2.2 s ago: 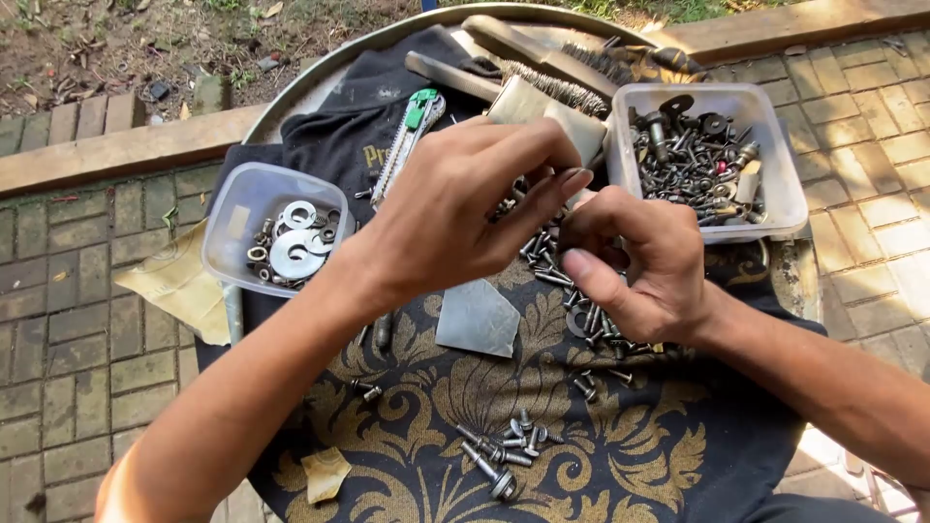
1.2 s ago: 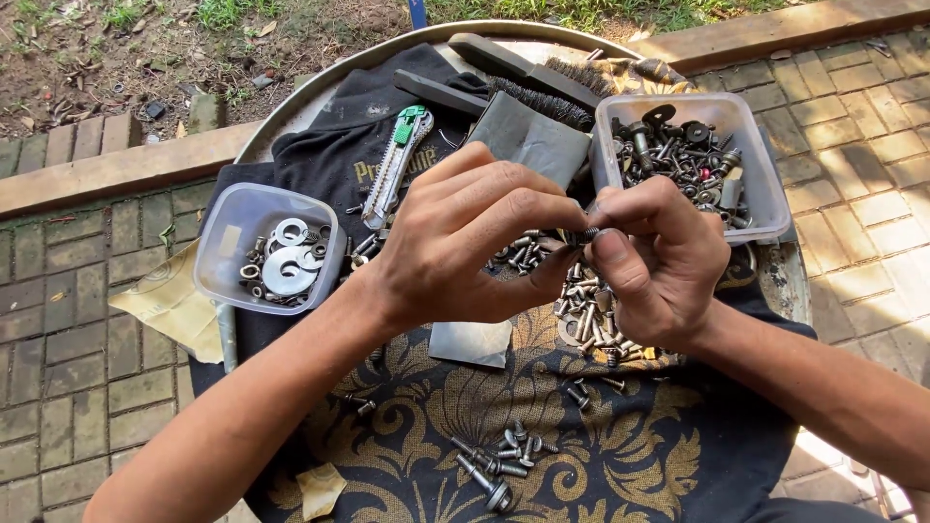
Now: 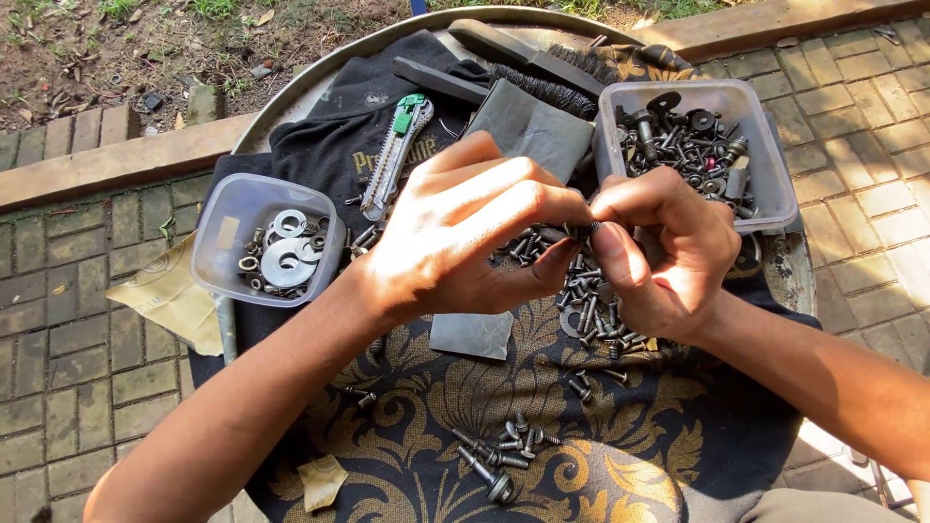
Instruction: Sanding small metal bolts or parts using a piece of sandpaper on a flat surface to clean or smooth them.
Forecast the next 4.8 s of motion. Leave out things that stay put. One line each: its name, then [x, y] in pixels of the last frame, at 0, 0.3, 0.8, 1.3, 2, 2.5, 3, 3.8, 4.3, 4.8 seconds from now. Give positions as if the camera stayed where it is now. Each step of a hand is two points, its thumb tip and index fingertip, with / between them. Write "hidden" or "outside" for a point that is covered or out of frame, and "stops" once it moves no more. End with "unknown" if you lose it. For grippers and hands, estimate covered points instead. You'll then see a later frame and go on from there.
left hand: [578, 226]/[588, 214] [579, 234]/[585, 215] [584, 228]/[587, 210] [577, 224]/[574, 212] [465, 292]/[461, 278] [452, 286]/[461, 277] stops
right hand: [607, 231]/[601, 214] [607, 229]/[596, 219] [607, 234]/[596, 214] [603, 231]/[595, 216] [492, 341]/[504, 324] [489, 318]/[508, 311] [489, 343]/[500, 343] [490, 313]/[503, 312] stops

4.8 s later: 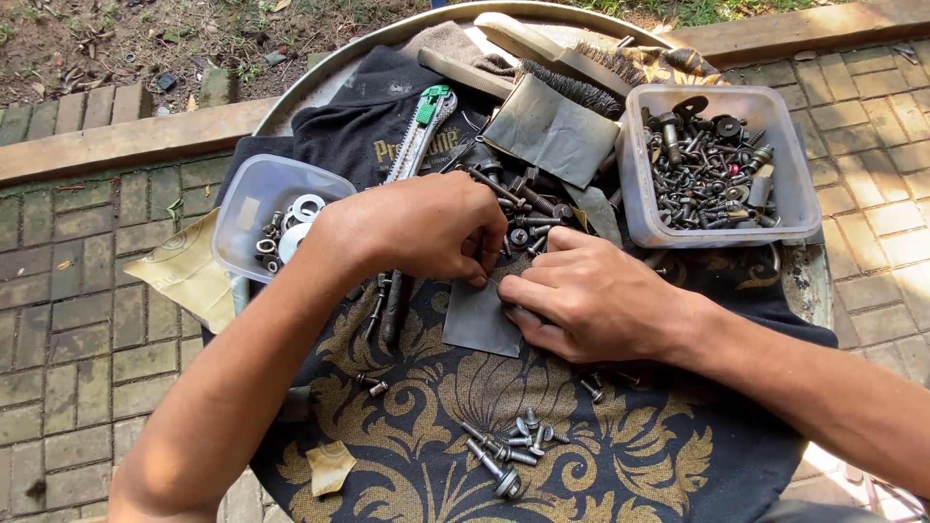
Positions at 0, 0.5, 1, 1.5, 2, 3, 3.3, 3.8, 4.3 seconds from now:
left hand: [471, 277]/[483, 271] [488, 284]/[490, 273] stops
right hand: [510, 311]/[521, 307] [511, 325]/[517, 323] [510, 321]/[518, 316] [510, 310]/[521, 301] [511, 318]/[517, 314] [512, 336]/[521, 330] [505, 353]/[516, 348] [510, 341]/[513, 337] [516, 301]/[527, 297]

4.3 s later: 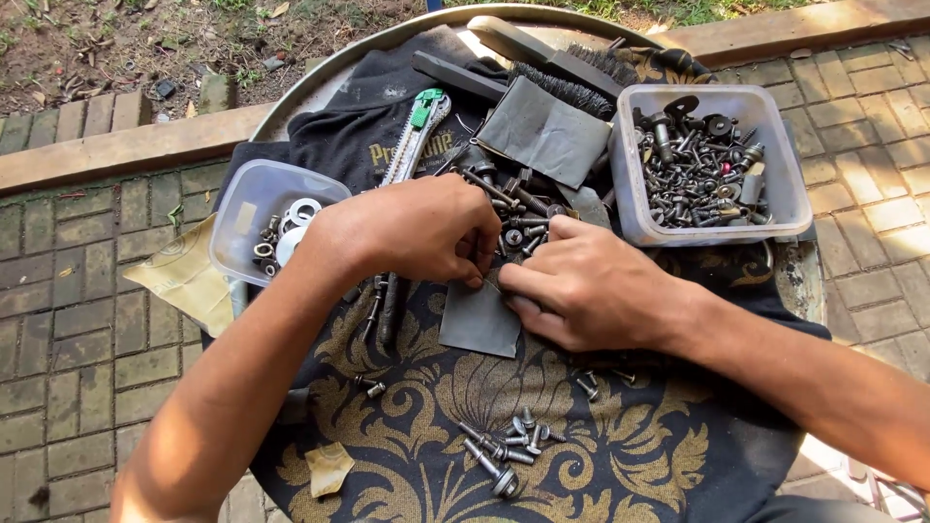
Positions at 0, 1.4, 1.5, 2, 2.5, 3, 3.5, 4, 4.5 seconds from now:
right hand: [511, 301]/[522, 297] [521, 316]/[528, 314] [518, 353]/[525, 350] [523, 337]/[527, 332] [516, 347]/[527, 345] [518, 350]/[521, 346] [508, 337]/[523, 328] [511, 343]/[519, 331] [517, 336]/[523, 320]

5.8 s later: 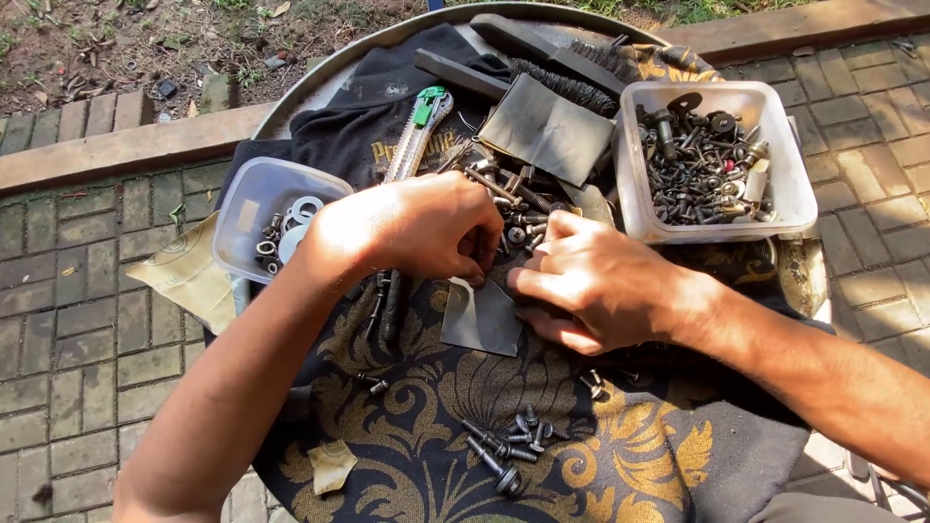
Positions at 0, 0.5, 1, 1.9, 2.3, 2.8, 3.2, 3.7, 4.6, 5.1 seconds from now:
right hand: [533, 322]/[530, 296] [522, 355]/[527, 350] [529, 325]/[540, 314] [512, 354]/[509, 338] [511, 349]/[519, 348] [520, 291]/[519, 283] [527, 307]/[522, 304] [504, 338]/[496, 336] [498, 332]/[500, 326] [504, 310]/[510, 305]

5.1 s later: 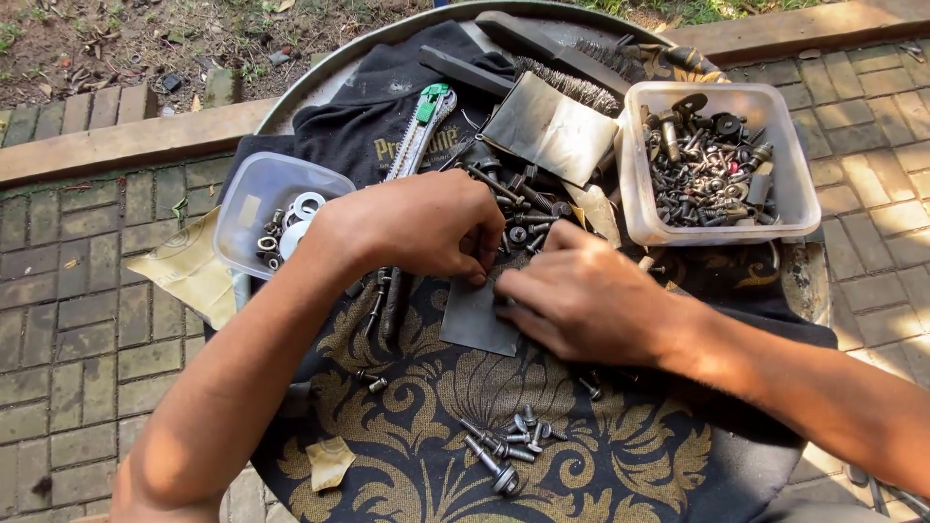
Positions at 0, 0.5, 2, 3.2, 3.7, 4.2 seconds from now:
right hand: [505, 308]/[511, 302] [498, 335]/[496, 330] [513, 292]/[514, 286] [504, 323]/[504, 323] [501, 334]/[495, 334] [511, 294]/[506, 289]

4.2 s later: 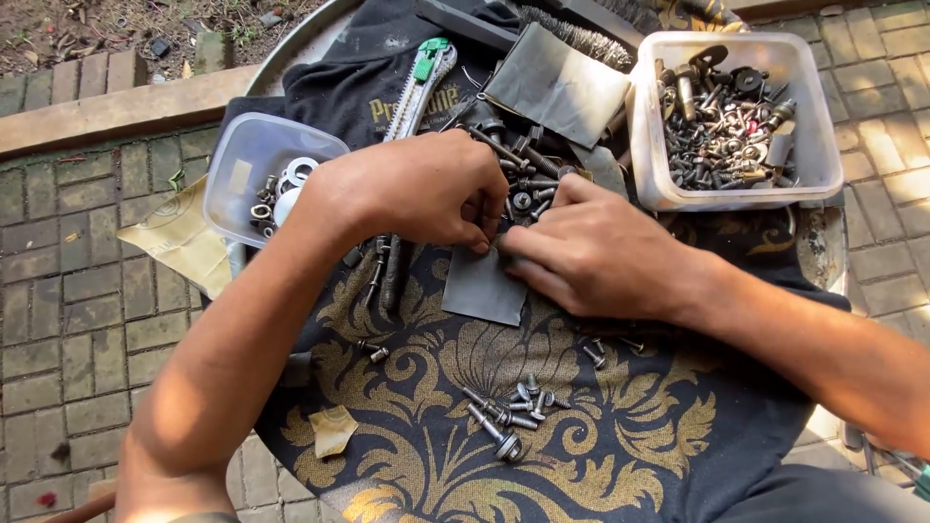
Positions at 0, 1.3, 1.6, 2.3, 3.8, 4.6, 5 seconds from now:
right hand: [515, 261]/[509, 256] [505, 300]/[499, 294] [504, 296]/[497, 293] [507, 292]/[504, 288] [500, 301]/[486, 304] [482, 286]/[492, 277] [489, 274]/[501, 265]

